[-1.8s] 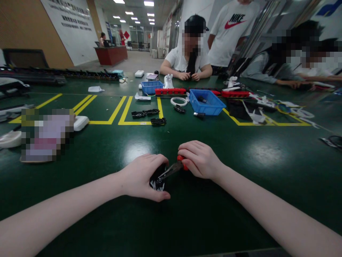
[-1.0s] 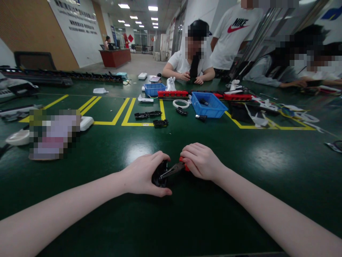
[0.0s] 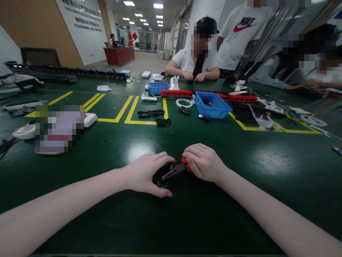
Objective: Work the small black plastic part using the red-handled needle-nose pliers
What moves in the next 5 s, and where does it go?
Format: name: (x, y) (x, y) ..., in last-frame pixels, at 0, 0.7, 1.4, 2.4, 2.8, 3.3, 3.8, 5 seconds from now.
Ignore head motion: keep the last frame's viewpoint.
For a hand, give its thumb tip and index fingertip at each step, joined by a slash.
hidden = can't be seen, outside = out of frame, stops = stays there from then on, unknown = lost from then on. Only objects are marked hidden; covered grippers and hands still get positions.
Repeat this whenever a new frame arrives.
left hand: (170, 195)/(176, 163) (166, 190)/(182, 164) (170, 183)/(181, 158) (173, 183)/(162, 173) (173, 184)/(162, 174) (173, 185)/(161, 174) stops
right hand: (186, 158)/(183, 160) (187, 157)/(183, 158) (187, 155)/(185, 157) (177, 173)/(178, 156) (181, 165)/(183, 157) stops

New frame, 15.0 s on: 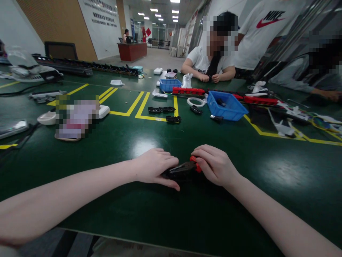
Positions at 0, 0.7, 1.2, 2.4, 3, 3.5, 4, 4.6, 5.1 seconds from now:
small black plastic part: (168, 173) (168, 174) (167, 174) (172, 163) (170, 161) (169, 161) (167, 163) stops
left hand: (179, 192)/(171, 170) (180, 189)/(170, 169) (181, 185)/(171, 168) (180, 172)/(176, 161) (178, 172)/(177, 156) (177, 171)/(183, 146) (179, 174)/(175, 160) (178, 176)/(172, 163) (178, 176)/(171, 163)
right hand: (196, 157)/(193, 159) (195, 158)/(191, 159) (194, 158)/(191, 160) (196, 153)/(195, 157) (198, 152)/(196, 156) (185, 165)/(194, 158) (184, 163)/(192, 158) (186, 162)/(190, 155) (191, 156)/(191, 158)

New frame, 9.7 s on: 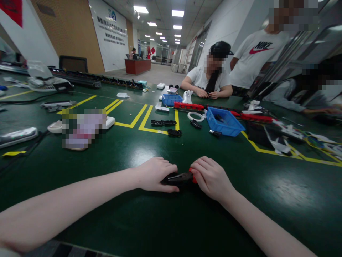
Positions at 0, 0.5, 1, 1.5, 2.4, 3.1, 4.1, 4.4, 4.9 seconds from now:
red-handled needle-nose pliers: (192, 176) (192, 175) (191, 176) (191, 176) (196, 173) (204, 173) (200, 173) (198, 175) (198, 179)
small black plastic part: (168, 179) (168, 179) (168, 180) (168, 179) (169, 174) (172, 172) (167, 169) (164, 170) (165, 173)
left hand: (178, 192)/(173, 177) (179, 192)/(173, 177) (178, 193)/(172, 177) (178, 192)/(173, 177) (176, 183)/(177, 170) (176, 179)/(181, 164) (168, 179)/(177, 162) (168, 180)/(176, 167) (169, 183)/(173, 171)
right hand: (192, 168)/(191, 172) (194, 169)/(190, 166) (193, 169)/(190, 166) (193, 170)/(191, 167) (196, 166)/(195, 164) (212, 180)/(209, 162) (204, 179)/(203, 162) (203, 182)/(200, 164) (204, 184)/(200, 164)

